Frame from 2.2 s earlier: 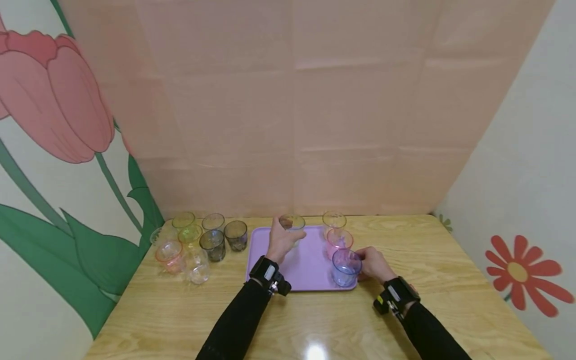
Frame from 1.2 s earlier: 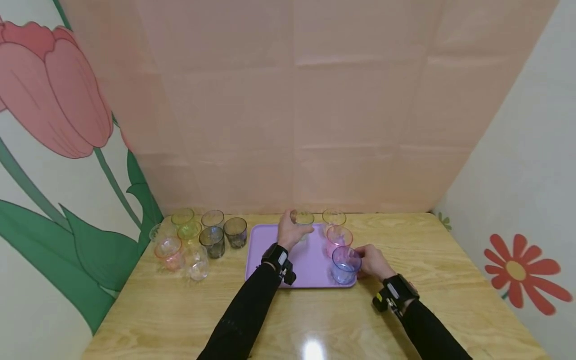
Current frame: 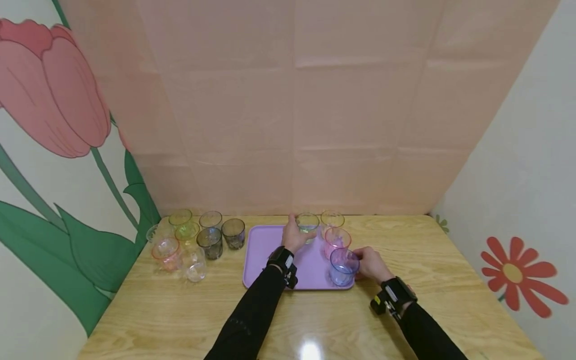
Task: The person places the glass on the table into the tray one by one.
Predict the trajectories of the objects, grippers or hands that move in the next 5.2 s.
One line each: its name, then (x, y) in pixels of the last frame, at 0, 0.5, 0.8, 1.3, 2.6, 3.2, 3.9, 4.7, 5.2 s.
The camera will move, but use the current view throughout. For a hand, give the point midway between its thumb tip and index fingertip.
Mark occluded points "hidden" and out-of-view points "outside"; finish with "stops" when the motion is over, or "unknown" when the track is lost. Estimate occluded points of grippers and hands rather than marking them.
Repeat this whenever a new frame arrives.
left hand: (322, 225) (322, 224) (321, 224) (323, 224) (310, 227) (304, 227) (289, 230) (259, 235) (246, 233)

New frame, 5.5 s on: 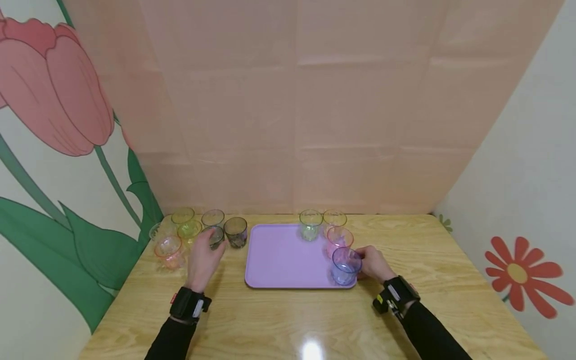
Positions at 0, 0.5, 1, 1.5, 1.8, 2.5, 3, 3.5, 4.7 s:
clear glass: (196, 263) (196, 263) (196, 263) (197, 261) (197, 261) (197, 260) (204, 258) (213, 252) (243, 242)
left hand: (235, 236) (218, 244) (215, 250) (209, 254) (209, 257) (211, 255) (221, 249) (232, 246) (263, 235)

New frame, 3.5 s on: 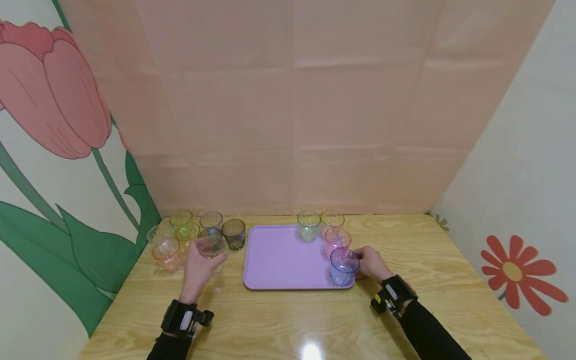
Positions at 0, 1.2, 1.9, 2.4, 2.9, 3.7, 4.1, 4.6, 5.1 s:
clear glass: (212, 254) (241, 244) (265, 245) (279, 248) (287, 247) (302, 247) (306, 247) stops
left hand: (231, 247) (261, 237) (283, 237) (298, 241) (306, 242) (319, 244) (323, 242) (327, 242) (327, 244)

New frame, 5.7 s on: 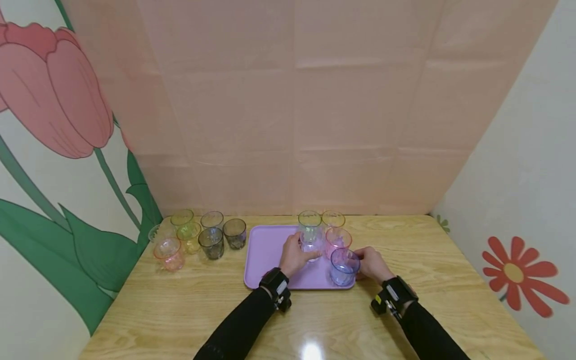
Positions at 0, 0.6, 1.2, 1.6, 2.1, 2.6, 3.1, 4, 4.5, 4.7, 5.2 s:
left hand: (328, 245) (327, 246) (327, 245) (322, 244) (308, 240) (292, 236) (269, 229) (231, 232) (227, 234) (227, 235) (229, 240)

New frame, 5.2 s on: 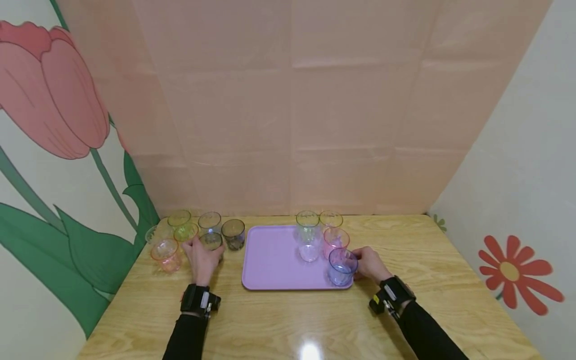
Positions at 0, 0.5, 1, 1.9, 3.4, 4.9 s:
dark gray glass: (211, 246) (211, 247) (212, 245) (229, 241) (280, 251) (305, 264)
left hand: (226, 241) (226, 242) (229, 240) (249, 234) (301, 247) (324, 263)

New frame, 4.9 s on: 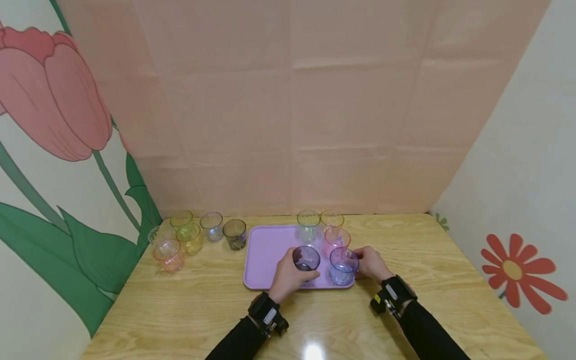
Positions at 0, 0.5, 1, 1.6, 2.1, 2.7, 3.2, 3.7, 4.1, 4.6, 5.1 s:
left hand: (325, 263) (328, 263) (332, 263) (335, 264) (332, 265) (318, 261) (299, 256) (277, 246) (259, 239) (250, 231) (250, 229)

